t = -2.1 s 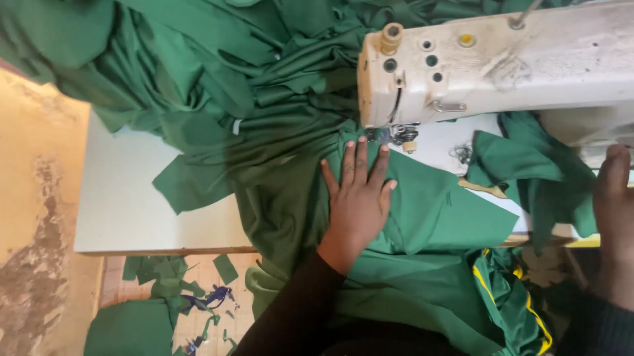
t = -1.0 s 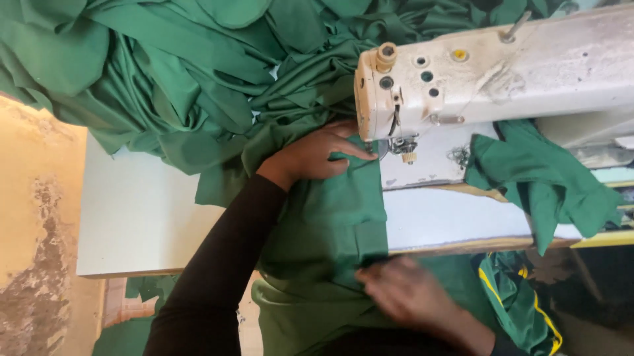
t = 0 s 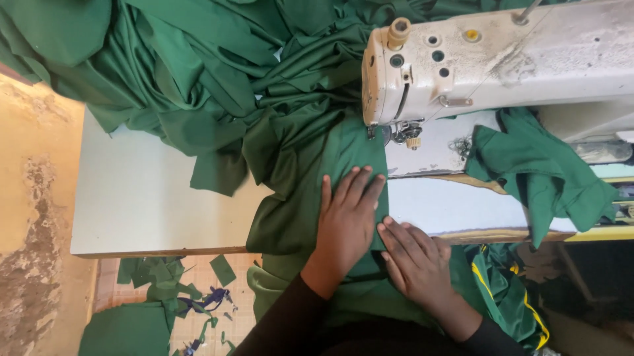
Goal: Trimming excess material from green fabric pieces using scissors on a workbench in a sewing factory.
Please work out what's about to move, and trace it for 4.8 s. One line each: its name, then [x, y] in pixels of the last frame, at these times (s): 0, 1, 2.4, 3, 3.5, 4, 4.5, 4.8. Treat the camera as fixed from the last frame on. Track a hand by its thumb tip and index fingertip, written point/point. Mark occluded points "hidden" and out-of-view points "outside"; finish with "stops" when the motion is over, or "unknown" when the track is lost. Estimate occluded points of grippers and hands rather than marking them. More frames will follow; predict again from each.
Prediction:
large green fabric panel: [317, 183] [292, 90] [285, 150] hidden hidden hidden hidden hidden
large green fabric panel: hidden [376, 271] [388, 320] [430, 184] [337, 224] [357, 237] [344, 231] [345, 221]
small green fabric pocket piece: [520, 168] [520, 168] [520, 168] [520, 168] [520, 168] [520, 168] [505, 176] [530, 240]
left hand: [374, 202]/[382, 179] [356, 120]/[374, 124] [333, 291]/[351, 276] [196, 129]/[217, 105] [256, 235]/[275, 236] [365, 218]/[372, 191] [366, 219]/[375, 195] [488, 253]/[528, 235]
right hand: [382, 251]/[378, 227] [598, 143]/[622, 120] [432, 310]/[427, 310] [595, 322]/[598, 316] [379, 343]/[370, 322] [539, 231]/[549, 216] [539, 195]/[539, 188] outside

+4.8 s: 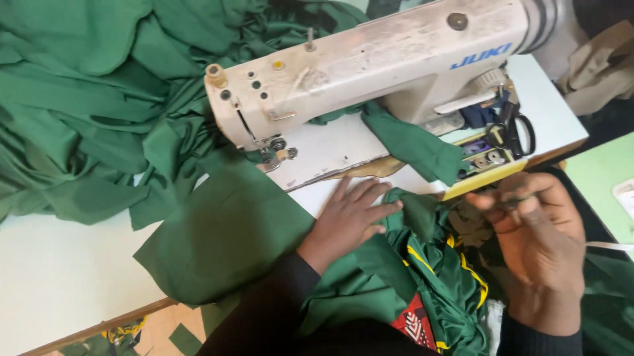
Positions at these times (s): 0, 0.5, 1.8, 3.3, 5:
large green fabric panel: [263, 242] [247, 236] [247, 236] [248, 251] [293, 227]
small green fabric pocket piece: [416, 210] [371, 184] [302, 249] [299, 234] [312, 196]
left hand: [382, 231]/[399, 205] [359, 191]/[359, 202] [257, 286]/[252, 262] [277, 198]/[279, 190] [283, 179]/[275, 153]
right hand: [525, 200]/[516, 198] [569, 265]/[582, 240] [374, 204]/[368, 203] [338, 254]/[347, 264] unknown

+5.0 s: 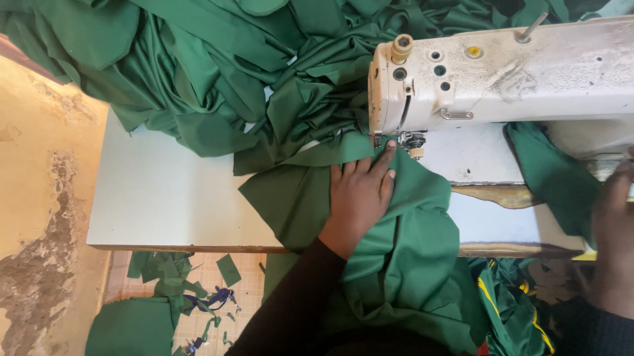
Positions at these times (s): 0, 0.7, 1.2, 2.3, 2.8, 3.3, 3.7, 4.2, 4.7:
large green fabric panel: [376, 222] [320, 216] [312, 218] [324, 200] [323, 184] [326, 164] [326, 167] [294, 140] [280, 154]
large green fabric panel: hidden hidden hidden hidden [377, 293] [377, 293] [377, 293] [377, 293] [405, 310]
small green fabric pocket piece: [406, 198] [348, 182] [346, 176] [350, 155] [339, 127] hidden hidden hidden hidden
left hand: [389, 173]/[390, 144] [346, 204]/[381, 183] [362, 208]/[385, 187] [369, 189]/[383, 175] [355, 164]/[378, 150] [361, 128]/[375, 133] [348, 129]/[366, 130] [271, 185]/[260, 165] [438, 322]/[437, 321]

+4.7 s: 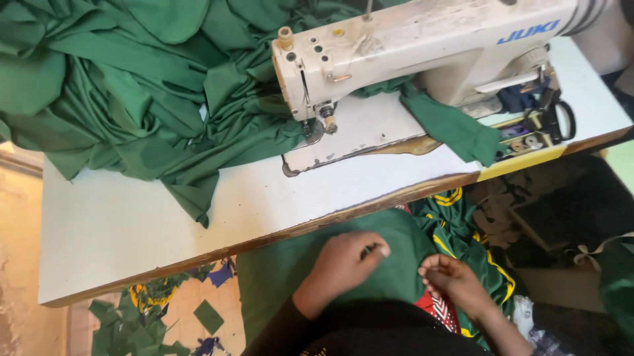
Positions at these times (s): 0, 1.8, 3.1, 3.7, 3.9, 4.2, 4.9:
large green fabric panel: [367, 262] [172, 282] [320, 208] [322, 211] [325, 214] [330, 211] [250, 218]
small green fabric pocket piece: [451, 129] [451, 129] [451, 129] [449, 116] [457, 120] [474, 114] [334, 202]
small green fabric pocket piece: hidden hidden hidden hidden hidden [474, 164] [464, 148]
left hand: [385, 249]/[386, 251] [239, 210]/[247, 180] [273, 202]/[264, 180] [271, 203]/[263, 181] [270, 203]/[263, 182] [279, 205]/[267, 184] [354, 209]/[349, 203]
right hand: [425, 272]/[421, 272] [565, 49]/[565, 33] [398, 186]/[408, 186] [473, 116]/[481, 124] [487, 71]/[498, 68] [471, 80]/[457, 83] [342, 194]/[336, 177]

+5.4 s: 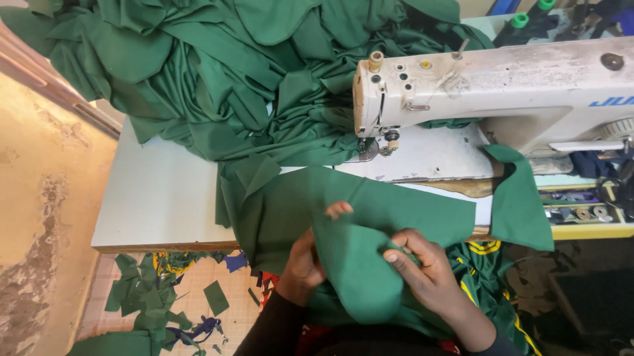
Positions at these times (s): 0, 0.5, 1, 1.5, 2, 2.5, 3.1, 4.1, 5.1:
large green fabric panel: [307, 213] [307, 213] [307, 213] [331, 194] [346, 187] [363, 185] [341, 175] [328, 188] [321, 167]
small green fabric pocket piece: [359, 265] [352, 240] [362, 221] [369, 209] [395, 201] [397, 183] [370, 187] [352, 177] hidden
left hand: [328, 233]/[352, 218] [327, 200]/[328, 199] [325, 182]/[319, 181] [333, 163]/[323, 148] [379, 187]/[366, 161] [376, 163]/[370, 143] [360, 166]/[373, 147] [367, 211]/[377, 198] [353, 165]/[366, 154]
right hand: [389, 253]/[392, 257] [381, 233]/[381, 233] [409, 212]/[404, 205] [407, 199]/[414, 194] [490, 178]/[493, 167] [547, 174]/[539, 161] [401, 237]/[393, 212] [388, 220]/[383, 215] [376, 167]/[370, 165]

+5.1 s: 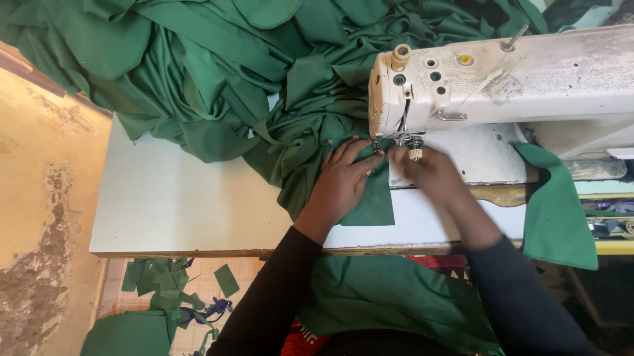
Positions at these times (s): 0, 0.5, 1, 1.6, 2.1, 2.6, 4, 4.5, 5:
large green fabric panel: [332, 178] [298, 145] [307, 138] [312, 145] hidden hidden hidden hidden hidden
large green fabric panel: [391, 297] [391, 297] [391, 297] [397, 310] [383, 340] [219, 349] [286, 314] stops
small green fabric pocket piece: [557, 213] [557, 213] [557, 213] [557, 213] hidden hidden [456, 221] [426, 217] [424, 261]
left hand: [367, 170]/[383, 157] [372, 154]/[364, 148] [369, 144]/[368, 139] [371, 179]/[377, 173] [371, 306]/[377, 279] [74, 242]/[29, 235] [436, 295]/[443, 254] outside/[371, 243] [331, 251]/[394, 272]
right hand: [394, 174]/[388, 172] [415, 160]/[421, 144] unknown

